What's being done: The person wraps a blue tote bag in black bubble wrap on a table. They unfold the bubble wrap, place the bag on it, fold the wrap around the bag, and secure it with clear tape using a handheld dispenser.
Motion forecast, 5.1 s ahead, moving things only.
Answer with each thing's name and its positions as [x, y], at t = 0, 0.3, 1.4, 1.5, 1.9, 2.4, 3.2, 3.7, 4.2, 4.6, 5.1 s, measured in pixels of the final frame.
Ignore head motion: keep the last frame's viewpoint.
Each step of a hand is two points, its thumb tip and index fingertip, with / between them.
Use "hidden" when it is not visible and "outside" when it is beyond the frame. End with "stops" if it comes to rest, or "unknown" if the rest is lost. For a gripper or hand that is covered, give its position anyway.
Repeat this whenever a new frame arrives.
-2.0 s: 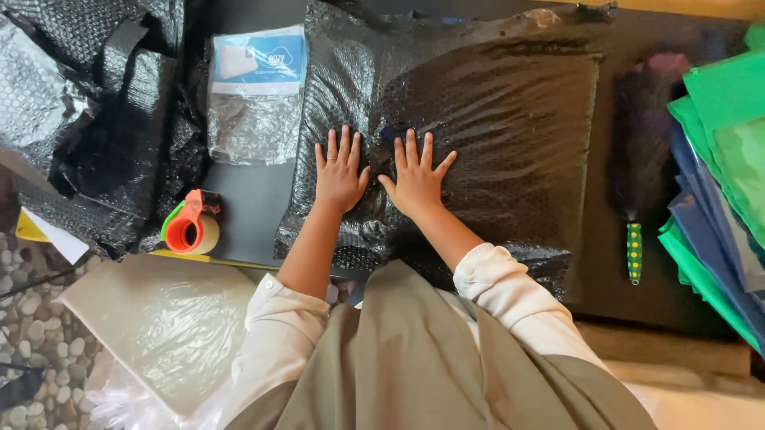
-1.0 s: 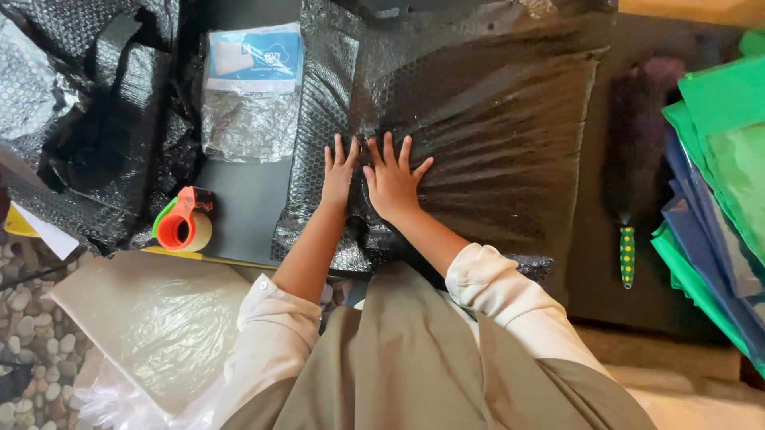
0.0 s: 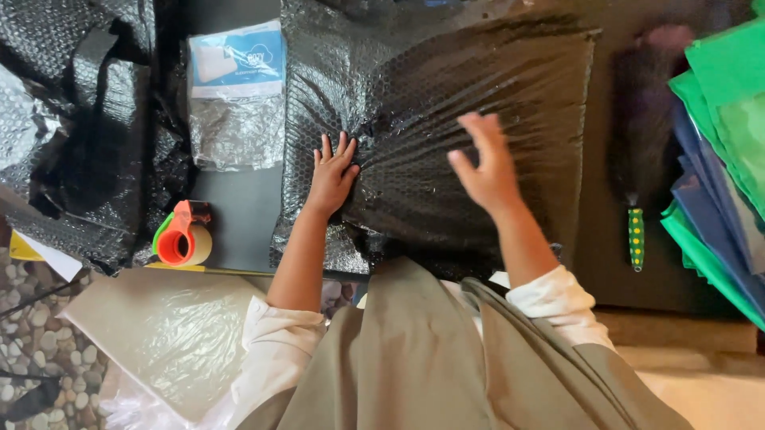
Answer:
black bubble wrap package: [433, 134] [431, 136] [462, 145] [461, 143] [451, 140] [446, 145] [425, 143] [417, 147] stops
orange tape dispenser: [183, 236] [183, 236] [183, 236] [183, 236] [183, 236] [188, 231] [363, 175] [363, 181] [370, 192] stops
left hand: [358, 168]/[355, 139] [357, 166]/[355, 137] [370, 168]/[367, 139] [371, 168]/[367, 139] [254, 192]/[218, 162] [214, 249]/[172, 219] [363, 204]/[358, 149] [367, 220]/[356, 154] [383, 228]/[354, 164] stops
right hand: [453, 154]/[460, 120] [566, 183]/[580, 183] [354, 232]/[367, 199] [348, 224]/[367, 196] [352, 221]/[369, 195] [350, 221]/[363, 197] [335, 235]/[342, 217] [380, 169]/[396, 154] [382, 180]/[397, 169] [395, 181]/[406, 174] [383, 195]/[385, 197]

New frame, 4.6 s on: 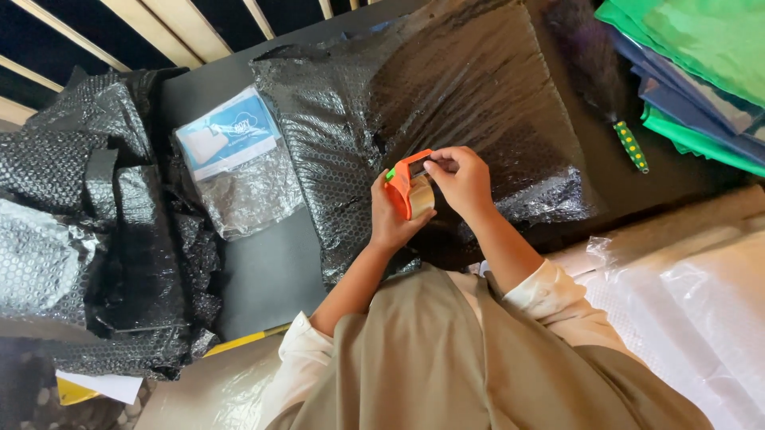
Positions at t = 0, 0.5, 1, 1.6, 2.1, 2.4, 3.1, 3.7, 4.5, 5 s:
orange tape dispenser: [412, 186] [413, 186] [418, 185] [409, 230] [367, 294] [335, 322] [289, 354] [283, 365] [245, 302] [241, 303]
clear tape strip: hidden hidden hidden hidden [408, 213] [381, 241] [332, 270] [334, 292] [403, 222] [401, 202]
left hand: [433, 215]/[385, 170] [436, 213]/[389, 166] [434, 218]/[387, 171] [422, 274]/[401, 263] [354, 335]/[355, 321] [319, 363]/[334, 350] [286, 397]/[293, 379] [292, 407]/[290, 399] [276, 307]/[257, 317] [358, 218]/[338, 178]
right hand: [429, 164]/[436, 155] [426, 178]/[428, 179] [442, 196]/[453, 190] [432, 205]/[457, 206] [426, 175]/[459, 175] [380, 213]/[408, 208] [330, 247]/[361, 242] [317, 277]/[335, 271] [396, 187]/[409, 186] [376, 183]/[394, 180]

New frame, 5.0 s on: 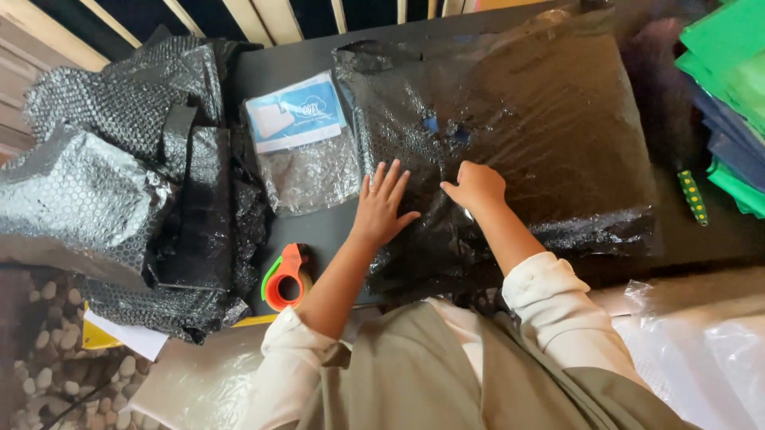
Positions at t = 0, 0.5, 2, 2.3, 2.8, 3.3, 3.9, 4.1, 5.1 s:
black bubble wrap package: [496, 149] [498, 144] [487, 151] [485, 142] stops
clear tape strip: [464, 209] [482, 194] [448, 221] [461, 217] [461, 171] [441, 148] [444, 155] [442, 151] [446, 145]
left hand: [416, 217]/[405, 175] [433, 226]/[429, 172] [433, 170]/[421, 169] [433, 166]/[425, 149] [433, 165]/[427, 146] [432, 166]/[425, 148] [438, 156]/[438, 145] [435, 159]/[429, 145] [438, 162]/[422, 145]
right hand: [442, 186]/[460, 187] [463, 165]/[470, 175] [438, 234]/[435, 212] [455, 249]/[462, 204] [473, 174]/[480, 165] [440, 149]/[448, 141] [440, 152]/[442, 141] [438, 152]/[444, 140] [451, 155]/[449, 142]

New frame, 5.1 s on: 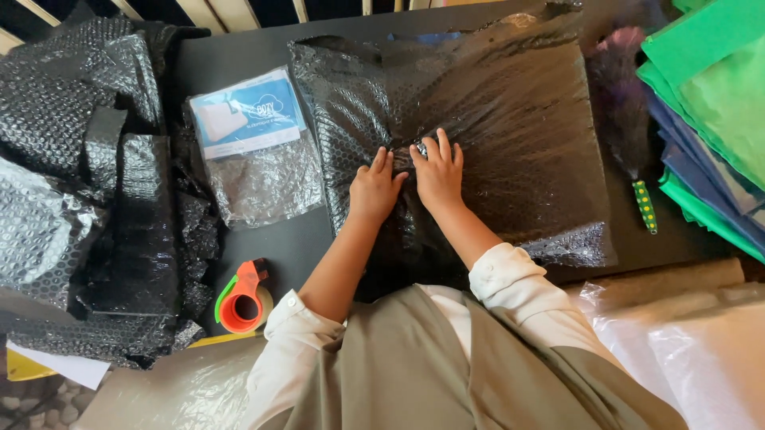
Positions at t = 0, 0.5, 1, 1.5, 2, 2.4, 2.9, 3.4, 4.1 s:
black bubble wrap package: [454, 149] [466, 145] [472, 157] [486, 154] [459, 152] [446, 129] [456, 139] stops
orange tape dispenser: [244, 300] [244, 300] [244, 300] [244, 300] [244, 300] [244, 300] [251, 288] [293, 292] [393, 319]
clear tape strip: [411, 150] [411, 145] [406, 151] [406, 151] [408, 149] [402, 128] [406, 134] stops
left hand: [403, 171]/[386, 151] [421, 186]/[395, 160] [407, 196]/[393, 161] [407, 201]/[389, 166] [376, 258]/[329, 228] [359, 256]/[317, 218] [292, 312]/[229, 295] [318, 308]/[284, 303] [423, 353]/[371, 333]
right hand: [416, 163]/[414, 149] [415, 169]/[412, 146] [402, 186]/[410, 152] [481, 158]/[467, 135] [588, 201]/[609, 195] [552, 204]/[597, 190] [478, 277]/[484, 258] [430, 296]/[418, 268] [393, 305]/[396, 303]

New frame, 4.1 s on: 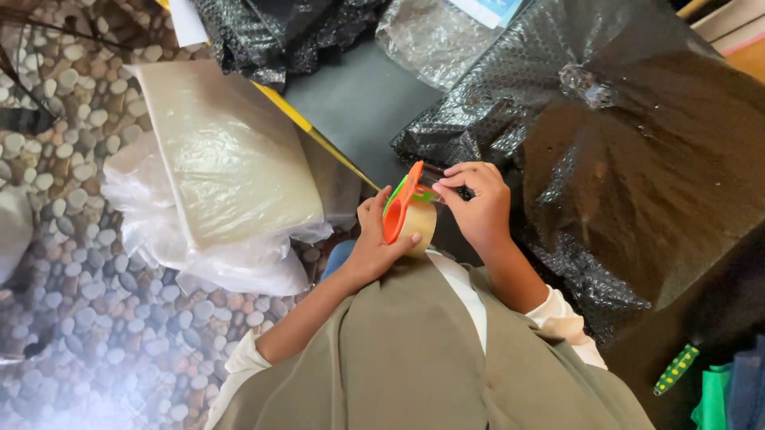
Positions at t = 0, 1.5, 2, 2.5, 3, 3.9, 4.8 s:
orange tape dispenser: [410, 210] [231, 223] [215, 201] [221, 192] [251, 184] [256, 178] [266, 173]
clear tape strip: hidden [283, 186] [280, 147] [283, 112] [272, 100] stops
left hand: [416, 240]/[391, 194] [204, 254]/[190, 254] [194, 234]/[203, 231] [209, 214]/[218, 214] [242, 209]/[241, 199] [253, 198]/[234, 213] [266, 192]/[241, 203]
right hand: [436, 184]/[442, 183] [284, 165]/[295, 167] [279, 129]/[292, 128] [288, 103]/[297, 98] [247, 111]/[250, 89] [254, 159]/[265, 158] [285, 135]/[302, 134]

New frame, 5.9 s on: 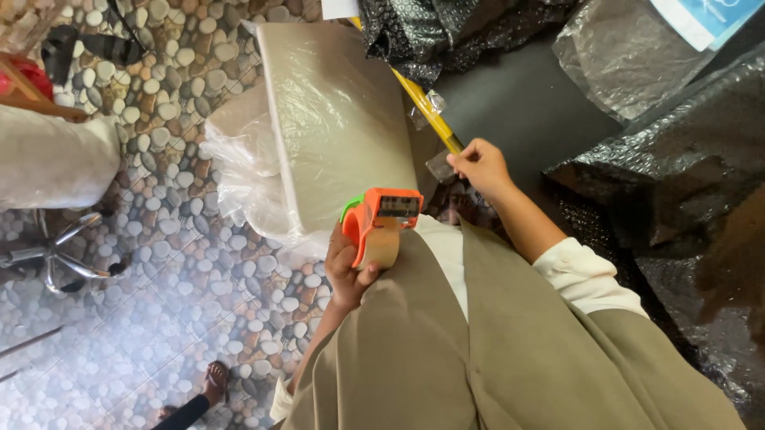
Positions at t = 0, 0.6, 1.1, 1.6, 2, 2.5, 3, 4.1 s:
orange tape dispenser: [379, 227] [371, 221] [403, 196] [414, 183] [421, 197] [421, 221] [385, 236] [409, 212]
clear tape strip: [441, 166] [443, 126] stops
clear tape strip: hidden hidden hidden hidden hidden [473, 177] [438, 198] [470, 157]
left hand: [377, 263]/[365, 259] [354, 249]/[362, 239] [392, 226]/[392, 220] [422, 212]/[400, 222] [423, 219]/[398, 231] [411, 242]/[396, 249] [374, 272]/[368, 270] [392, 238]/[402, 224]
right hand: [449, 154]/[460, 156] [445, 119]/[475, 106] [436, 179]/[442, 161] [459, 178]/[465, 177] [457, 191]/[466, 190] [479, 156]/[493, 155] [445, 184]/[456, 187] [442, 210]/[452, 175]

